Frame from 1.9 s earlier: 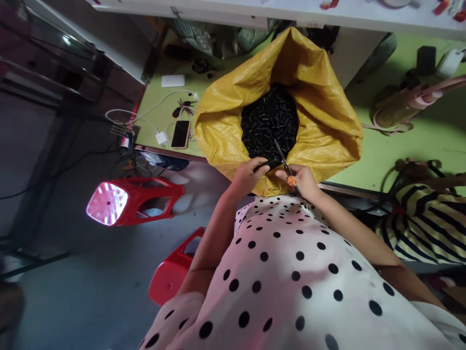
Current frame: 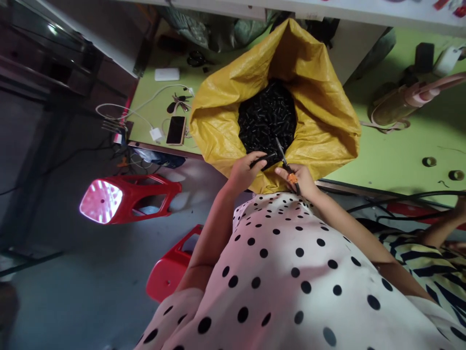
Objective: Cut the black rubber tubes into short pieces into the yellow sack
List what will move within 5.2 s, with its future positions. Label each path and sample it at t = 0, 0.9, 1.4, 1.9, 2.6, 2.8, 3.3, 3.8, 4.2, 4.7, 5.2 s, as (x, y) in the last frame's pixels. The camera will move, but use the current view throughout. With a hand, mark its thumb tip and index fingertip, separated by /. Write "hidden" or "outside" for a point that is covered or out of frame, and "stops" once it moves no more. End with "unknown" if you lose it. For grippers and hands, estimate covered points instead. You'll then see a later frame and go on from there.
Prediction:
black scissors with orange-wrapped handle: (286, 166) (292, 173) (288, 172) (294, 159) (287, 170) (287, 167) (287, 165) (305, 139) (292, 169) (289, 170) (285, 170)
bunch of long black rubber tubes: (266, 159) (273, 157) (267, 161) (271, 167) (266, 151) (266, 153) (267, 160) (275, 159) (266, 149) (267, 158) (265, 164)
left hand: (267, 163)/(270, 159) (270, 163)/(272, 157) (267, 165)/(274, 157) (274, 170)/(277, 166) (264, 156)/(266, 152) (264, 157)/(269, 154) (263, 161)/(269, 157) (274, 167)/(275, 160) (259, 156)/(261, 153) (262, 162)/(267, 159) (261, 169)/(265, 166)
right hand: (273, 169)/(288, 179) (277, 176)/(292, 183) (274, 174)/(291, 183) (275, 165)/(286, 173) (273, 174)/(287, 181) (273, 169)/(289, 180) (274, 170)/(292, 179) (285, 142)/(295, 160) (279, 176)/(291, 181) (276, 175)/(295, 183) (272, 177)/(292, 182)

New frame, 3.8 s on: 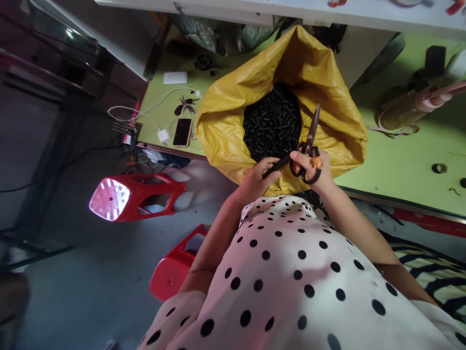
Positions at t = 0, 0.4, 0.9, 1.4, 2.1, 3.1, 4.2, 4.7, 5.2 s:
black scissors with orange-wrapped handle: (309, 145) (295, 174) (292, 175) (289, 176) (315, 155) (291, 180) (290, 176) (326, 158) (294, 181)
bunch of long black rubber tubes: (279, 164) (270, 153) (270, 163) (269, 169) (271, 157) (271, 166) (270, 168) (276, 162) (276, 165)
left hand: (277, 172)/(279, 164) (263, 161)/(264, 158) (265, 167)/(270, 163) (265, 173)/(269, 170) (266, 166)/(268, 164) (266, 170)/(270, 167) (267, 171)/(270, 168) (273, 172)/(274, 167) (272, 170)/(273, 168)
right hand: (289, 148)/(299, 166) (282, 181)/(294, 186) (279, 180)/(298, 188) (275, 182)/(295, 187) (293, 163)/(305, 172) (280, 183)/(295, 196) (278, 180)/(296, 189) (301, 164)/(308, 170) (280, 186)/(291, 191)

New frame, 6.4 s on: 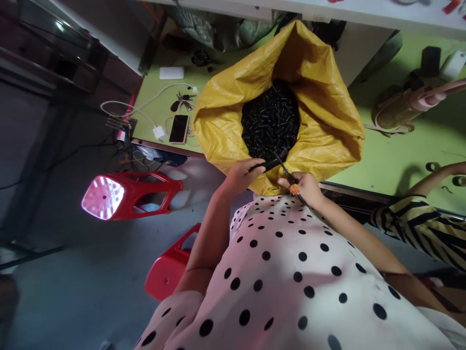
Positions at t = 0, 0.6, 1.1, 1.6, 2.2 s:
black scissors with orange-wrapped handle: (288, 176) (306, 166) (292, 176) (291, 178) (303, 160)
bunch of long black rubber tubes: (267, 165) (270, 157) (274, 163) (270, 164) (279, 172)
left hand: (264, 168)/(267, 166) (267, 164)/(269, 160) (272, 166)/(274, 162) (269, 167)/(275, 163) (285, 177)/(285, 170)
right hand: (275, 181)/(297, 189) (287, 171)/(297, 173) (277, 181)/(288, 186) (277, 184)/(294, 189) (282, 164)/(288, 169)

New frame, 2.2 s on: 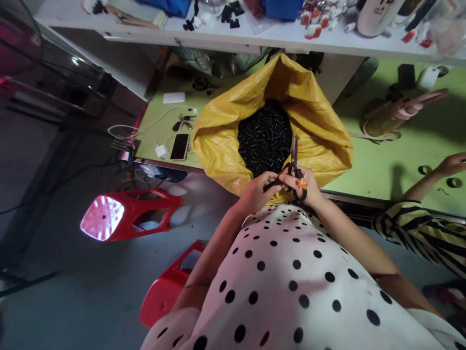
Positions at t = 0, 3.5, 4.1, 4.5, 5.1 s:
black scissors with orange-wrapped handle: (295, 170) (370, 293) (358, 206) (318, 172) (297, 147)
bunch of long black rubber tubes: (274, 183) hidden hidden (268, 180) (269, 165)
right hand: (275, 175)/(283, 179) (363, 273)/(358, 283) (342, 205)/(348, 209) (301, 182)/(304, 179) (273, 154)/(282, 153)

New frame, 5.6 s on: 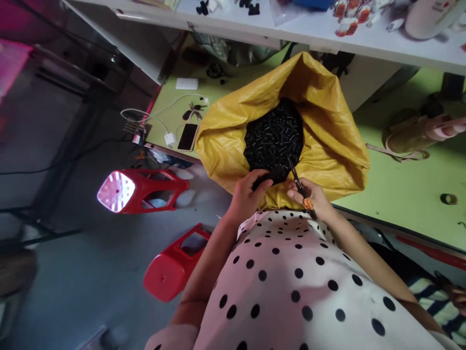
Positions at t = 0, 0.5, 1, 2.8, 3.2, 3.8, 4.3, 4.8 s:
black scissors with orange-wrapped handle: (298, 183) (291, 195) (290, 193) (311, 197) (320, 208) (270, 176) stops
bunch of long black rubber tubes: (262, 179) (270, 178) (272, 179) (262, 167) (261, 170) (247, 168) (246, 165) (245, 165)
left hand: (271, 180)/(271, 177) (273, 182)/(276, 178) (274, 183)/(278, 178) (270, 174)/(270, 177) (271, 174)/(264, 183) (273, 171)/(255, 180) (272, 168)/(254, 178) (272, 168)/(254, 178)
right hand: (282, 192)/(289, 189) (276, 203)/(288, 205) (275, 197)/(289, 205) (291, 207)/(298, 201) (303, 213)/(309, 216) (279, 189)/(276, 178) (294, 190)/(284, 182) (294, 195)/(290, 190)

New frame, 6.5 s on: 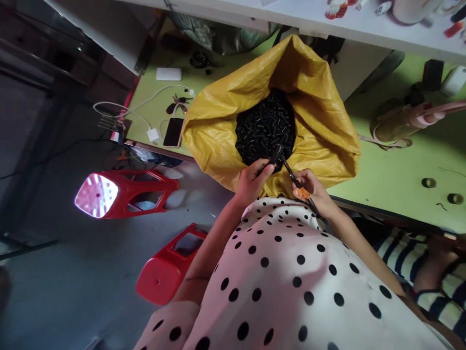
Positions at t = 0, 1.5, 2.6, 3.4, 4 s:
right hand: (289, 194)/(295, 179) (279, 189)/(296, 183) (283, 203)/(288, 186) (280, 195)/(288, 187) (275, 194)/(281, 184)

